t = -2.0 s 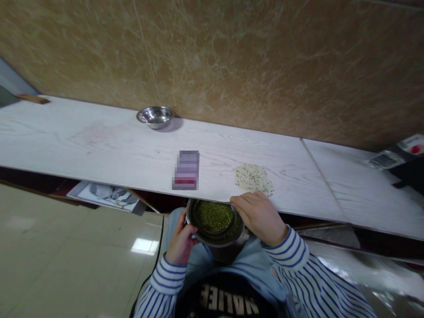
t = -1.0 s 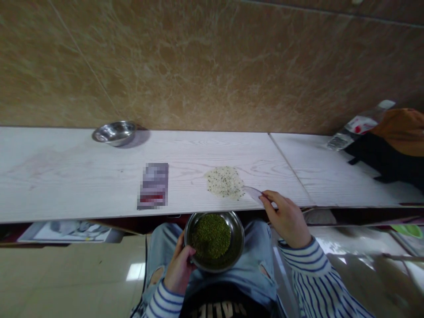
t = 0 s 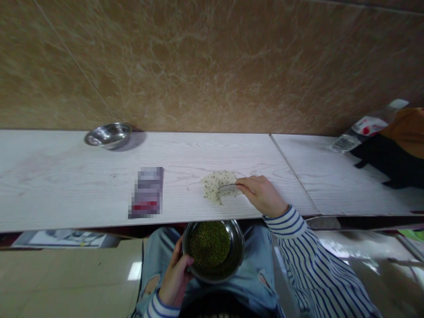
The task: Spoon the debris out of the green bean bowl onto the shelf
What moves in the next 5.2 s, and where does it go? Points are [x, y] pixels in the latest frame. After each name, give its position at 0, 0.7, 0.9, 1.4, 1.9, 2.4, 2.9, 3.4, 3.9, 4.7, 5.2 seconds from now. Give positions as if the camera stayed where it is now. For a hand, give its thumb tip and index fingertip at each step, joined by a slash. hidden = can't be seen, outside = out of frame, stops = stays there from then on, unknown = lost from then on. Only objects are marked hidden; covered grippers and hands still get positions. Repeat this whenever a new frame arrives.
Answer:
steel bowl of green mung beans: [213, 249] [216, 251] [217, 251] [219, 252] [221, 253] stops
clear plastic spoon: [229, 186] [233, 187] [233, 191] [236, 197] [244, 201] [252, 205] [249, 210] [254, 214] [254, 216] [249, 217] [248, 216]
left hand: [192, 256]/[185, 234] [194, 260]/[187, 237] [196, 261]/[189, 237] [198, 261]/[191, 238] [200, 262]/[193, 237] stops
right hand: [238, 186]/[234, 184] [242, 188]/[239, 185] [242, 192]/[239, 191] [246, 199]/[243, 196] [255, 205]/[251, 203] [262, 210]/[259, 207] [258, 217]/[255, 214] [266, 221]/[263, 217] [266, 222]/[262, 218] [260, 222]/[256, 220] [258, 223]/[254, 219]

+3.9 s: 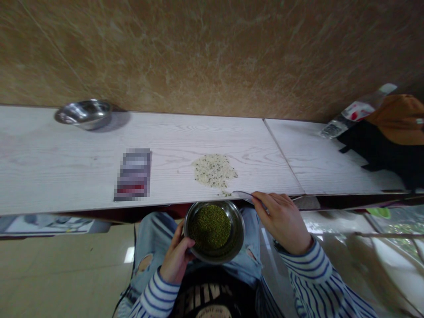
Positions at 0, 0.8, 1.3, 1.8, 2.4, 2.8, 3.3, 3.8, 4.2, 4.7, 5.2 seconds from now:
clear plastic spoon: [244, 195] [239, 196] [238, 196] [237, 196] [235, 199] [233, 197] [239, 191] [237, 192] [236, 191] [235, 193] [231, 190]
right hand: [255, 200]/[252, 197] [250, 201]/[246, 199] [248, 201]/[244, 198] [247, 201]/[243, 199] [245, 204]/[240, 201] [242, 203]/[239, 200] [248, 196]/[245, 192] [247, 198]/[244, 193] [246, 197]/[242, 193] [245, 198]/[242, 195] [240, 195]/[237, 192]

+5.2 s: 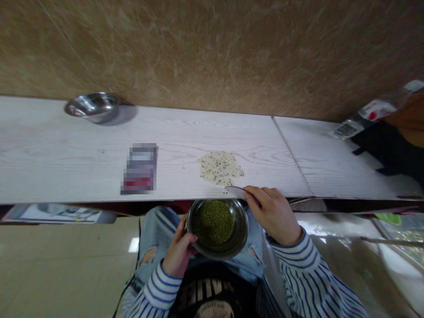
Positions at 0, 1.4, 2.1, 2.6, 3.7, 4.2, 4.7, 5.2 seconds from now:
clear plastic spoon: [237, 189] [232, 200] [226, 174] [229, 161] [216, 171] [217, 182] [223, 189] [217, 184]
right hand: [247, 195]/[243, 191] [244, 206]/[238, 201] [234, 175]/[230, 174] [239, 164]/[236, 162] [226, 172]/[222, 172] [229, 185]/[223, 185] [235, 192]/[231, 190] [227, 186]/[223, 183]

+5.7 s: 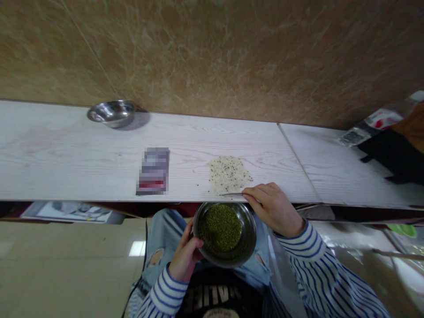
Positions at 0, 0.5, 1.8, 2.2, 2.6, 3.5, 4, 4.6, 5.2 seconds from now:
steel bowl of green mung beans: [225, 233] [223, 233] [222, 232] [211, 229] [202, 225] [199, 226] [212, 229] stops
clear plastic spoon: [234, 194] [229, 187] [232, 198] [221, 194] [212, 187] [221, 196] [245, 193] [222, 193] [232, 172]
left hand: [203, 241]/[198, 218] [201, 240]/[197, 218] [201, 240]/[196, 217] [189, 238]/[184, 216] [179, 235]/[175, 212] [178, 234]/[173, 212] [190, 236]/[185, 215] stops
right hand: [246, 196]/[241, 194] [240, 189]/[236, 187] [244, 202]/[239, 199] [230, 199]/[226, 194] [221, 190]/[218, 186] [229, 203]/[228, 198] [254, 202]/[253, 195] [232, 194]/[228, 191] [242, 175]/[239, 171]

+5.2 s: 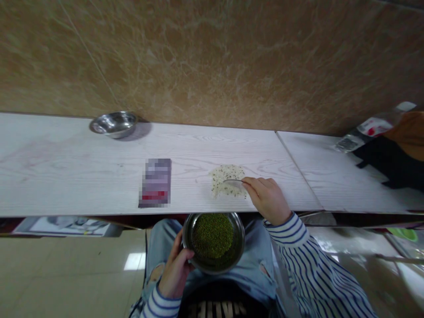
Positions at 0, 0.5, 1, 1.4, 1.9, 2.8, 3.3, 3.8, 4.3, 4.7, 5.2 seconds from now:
steel bowl of green mung beans: [213, 242] [215, 242] [218, 243] [221, 243] [222, 243] [221, 243] [222, 242] [229, 244] [228, 244] [226, 242] [225, 242]
clear plastic spoon: [235, 182] [232, 187] [249, 196] [254, 200] [256, 205] [245, 200] [245, 202] [242, 208] [241, 204] [244, 199] [241, 201]
left hand: [192, 249]/[185, 228] [194, 250]/[188, 228] [196, 251]/[189, 228] [200, 252]/[192, 228] [202, 251]/[195, 228] [200, 252]/[193, 228] [201, 252]/[194, 228] [207, 252]/[201, 226] [206, 251]/[200, 226] stops
right hand: [244, 185]/[241, 181] [241, 190]/[238, 186] [260, 201]/[256, 197] [265, 205]/[260, 202] [267, 210]/[262, 205] [255, 204]/[252, 200] [256, 206]/[251, 203] [254, 212]/[248, 208] [252, 209]/[248, 206] [254, 204]/[250, 199] [250, 204]/[247, 200]

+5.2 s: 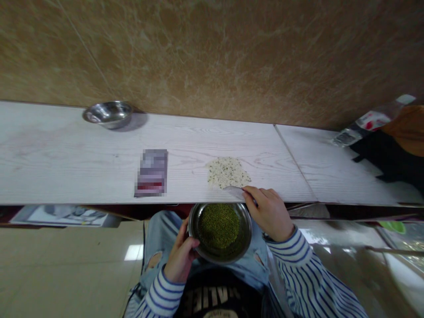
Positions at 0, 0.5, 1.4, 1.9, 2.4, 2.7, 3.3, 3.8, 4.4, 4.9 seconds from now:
steel bowl of green mung beans: [220, 231] [218, 230] [219, 230] [213, 231] [210, 232] [211, 231] stops
clear plastic spoon: [237, 192] [234, 192] [238, 197] [223, 187] [209, 185] [223, 179] [234, 165] [216, 171] [224, 182] [215, 195]
right hand: [246, 194]/[243, 191] [244, 194]/[241, 190] [248, 201]/[244, 198] [230, 194]/[228, 189] [214, 191]/[213, 185] [230, 183]/[229, 178] [243, 171]/[241, 168] [228, 173]/[224, 173] [236, 186]/[232, 184] [226, 200]/[222, 197]

